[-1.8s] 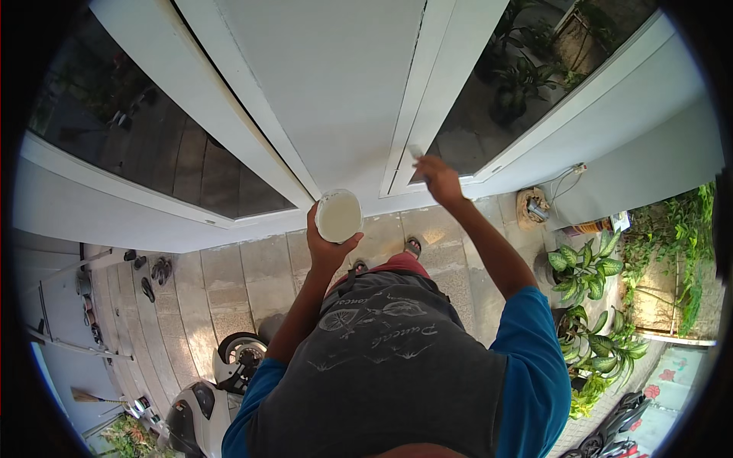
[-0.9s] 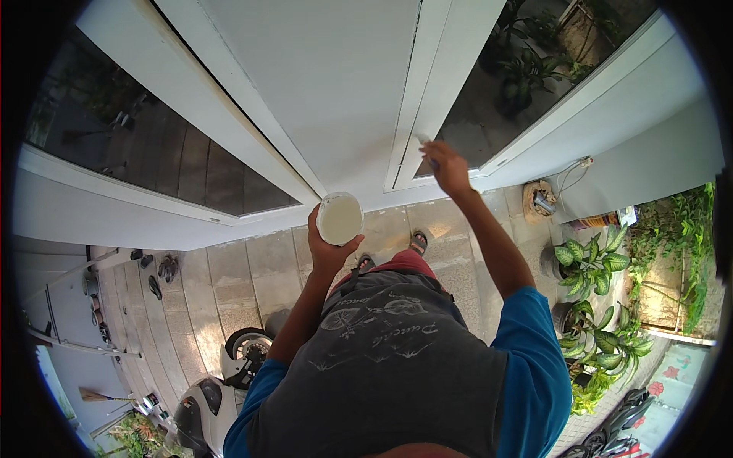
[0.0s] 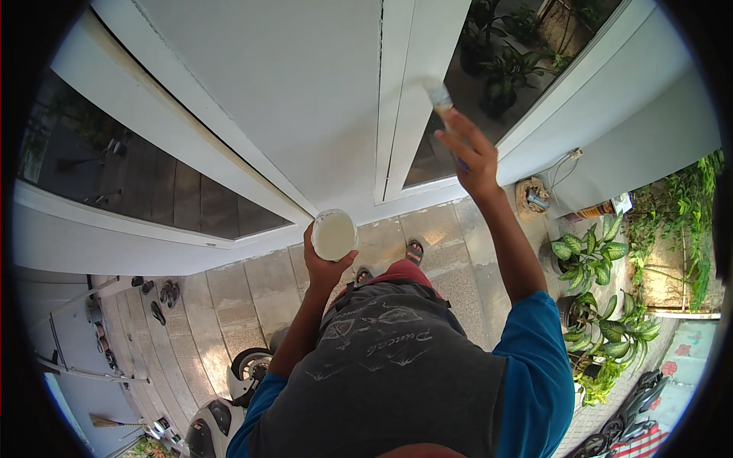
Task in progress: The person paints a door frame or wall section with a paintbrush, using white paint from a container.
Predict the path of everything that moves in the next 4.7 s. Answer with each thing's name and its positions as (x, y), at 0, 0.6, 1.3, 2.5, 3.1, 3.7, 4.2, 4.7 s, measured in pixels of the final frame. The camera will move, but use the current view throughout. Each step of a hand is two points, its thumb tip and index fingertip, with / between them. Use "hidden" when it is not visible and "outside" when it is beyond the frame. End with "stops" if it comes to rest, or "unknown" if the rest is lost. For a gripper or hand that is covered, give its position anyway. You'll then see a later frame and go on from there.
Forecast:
small round container of white paint: (333, 235) (333, 233) (330, 235) (329, 234) (320, 243) (379, 218) (436, 201) (471, 179)
paintbrush with blue-tipped handle: (447, 116) (420, 179) (414, 186) (419, 131) (392, 176) (457, 142) (507, 138) (546, 144)
left hand: (356, 250)/(318, 218) (355, 251)/(316, 218) (353, 250)/(314, 218) (353, 251)/(312, 220) (346, 258)/(301, 232) (406, 227)/(358, 208) (462, 214)/(418, 190) (490, 201)/(457, 165)
right hand: (451, 141)/(438, 128) (425, 187)/(416, 183) (418, 197)/(409, 193) (420, 157)/(409, 150) (399, 177)/(395, 173) (470, 137)/(464, 136) (522, 130)/(518, 131) (563, 143)/(558, 143)

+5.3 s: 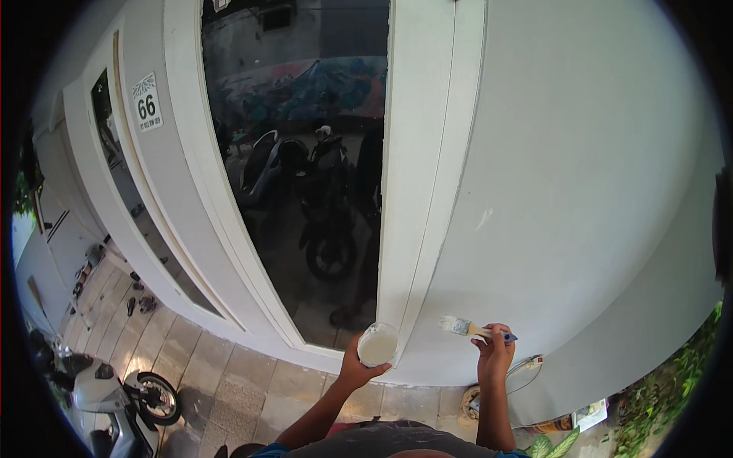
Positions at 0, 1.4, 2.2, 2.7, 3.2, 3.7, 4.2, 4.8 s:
small round container of white paint: (378, 346) (420, 343) (428, 335) (422, 342) (420, 339) (426, 331) (429, 331) (407, 332)
paintbrush with blue-tipped handle: (475, 331) (441, 331) (461, 319) (455, 331) (445, 333) (468, 306) (474, 297) (512, 119)
left hand: (389, 366)/(369, 333) (449, 366)/(408, 310) (445, 358)/(403, 311) (440, 362)/(401, 319) (444, 359)/(407, 313) stops
right hand: (497, 327)/(492, 327) (438, 344)/(439, 331) (463, 318)/(470, 302) (457, 327)/(464, 317) (441, 346)/(440, 333) (479, 288)/(483, 283) (493, 277)/(494, 279) (543, 114)/(532, 110)

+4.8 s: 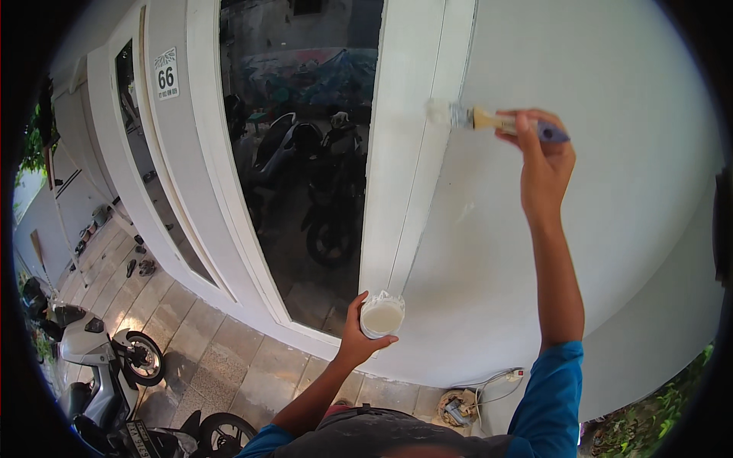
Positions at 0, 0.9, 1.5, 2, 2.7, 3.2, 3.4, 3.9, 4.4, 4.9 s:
small round container of white paint: (383, 316) (359, 313) (357, 309) (354, 308) (351, 308) (346, 306) (345, 305) (344, 301) (345, 306) (339, 307)
paintbrush with blue-tipped handle: (490, 120) outside outside (415, 57) (415, 5) (389, 140) (389, 158) (389, 211) (353, 291) (348, 293)
right hand: (520, 117)/(512, 113) outside outside (404, 59)/(411, 53) (405, 1)/outside (384, 146)/(386, 144) outside (393, 206)/(395, 200) (352, 300)/(355, 287) (346, 303)/(344, 291)

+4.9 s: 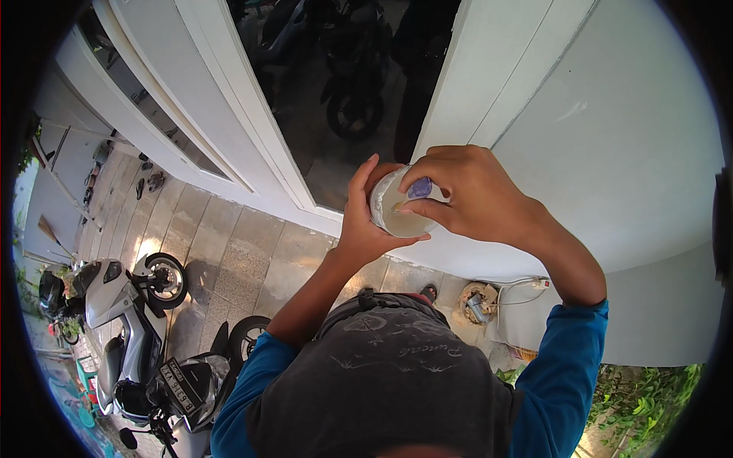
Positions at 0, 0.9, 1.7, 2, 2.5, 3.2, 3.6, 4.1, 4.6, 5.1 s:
paintbrush with blue-tipped handle: (415, 192) (426, 187) (426, 201) (428, 208) (457, 191) (534, 129) (486, 135) (547, 55) (524, 93) (477, 148)
left hand: (427, 240)/(377, 155) (416, 234)/(365, 159) (420, 235)/(375, 162) (422, 238)/(379, 164) (422, 235)/(381, 166) (419, 242)/(379, 182) (412, 243)/(372, 186) (412, 245)/(373, 188) (412, 242)/(374, 185) (406, 244)/(366, 186)
right hand: (413, 207)/(408, 189) (420, 191)/(431, 176) (417, 209)/(427, 193) (420, 215)/(428, 200) (473, 177)/(476, 178) (543, 139)/(548, 136) (483, 170)/(482, 161) (536, 86)/(534, 75) (516, 114)/(517, 110) (470, 153)/(472, 146)

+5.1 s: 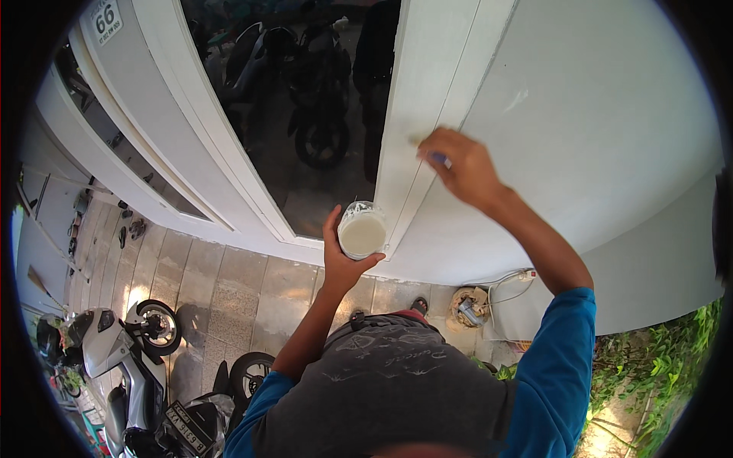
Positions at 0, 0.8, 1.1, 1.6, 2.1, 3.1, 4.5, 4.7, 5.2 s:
paintbrush with blue-tipped handle: (431, 153) (442, 73) (403, 166) (428, 88) (469, 60) (415, 195) (416, 166) (439, 125) (402, 173)
right hand: (425, 160)/(426, 152) (435, 91)/(434, 86) (406, 188)/(401, 179) (429, 125)/(424, 114) (461, 81)/(459, 72) (419, 210)/(415, 204) (420, 188)/(416, 179) (425, 133)/(427, 126) (407, 194)/(404, 186)

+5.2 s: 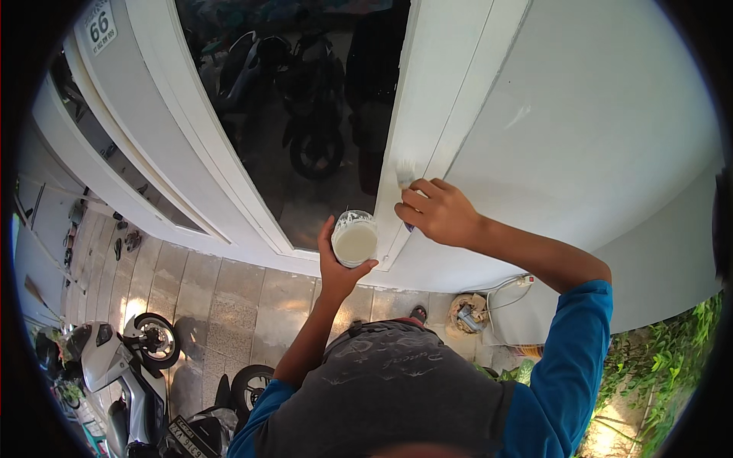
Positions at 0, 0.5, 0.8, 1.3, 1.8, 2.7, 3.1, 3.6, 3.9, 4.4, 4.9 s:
small round container of white paint: (355, 239) (353, 241) (356, 241) (357, 241) (360, 239) (355, 238) (357, 239) (359, 241) (372, 237) (367, 252) (368, 250)
paintbrush with blue-tipped handle: (407, 189) (455, 79) (427, 170) (439, 154) (536, 54) (464, 88) (466, 109) (467, 135) (462, 185) (379, 233) (380, 237)
right hand: (412, 210)/(408, 202) (451, 115)/(446, 103) (422, 174)/(422, 169) (441, 188)/(434, 178) (509, 49)/(504, 37) (468, 125)/(463, 116) outside (458, 144)/(460, 134) (464, 173)/(468, 165) (376, 247)/(373, 229) (378, 250)/(379, 233)

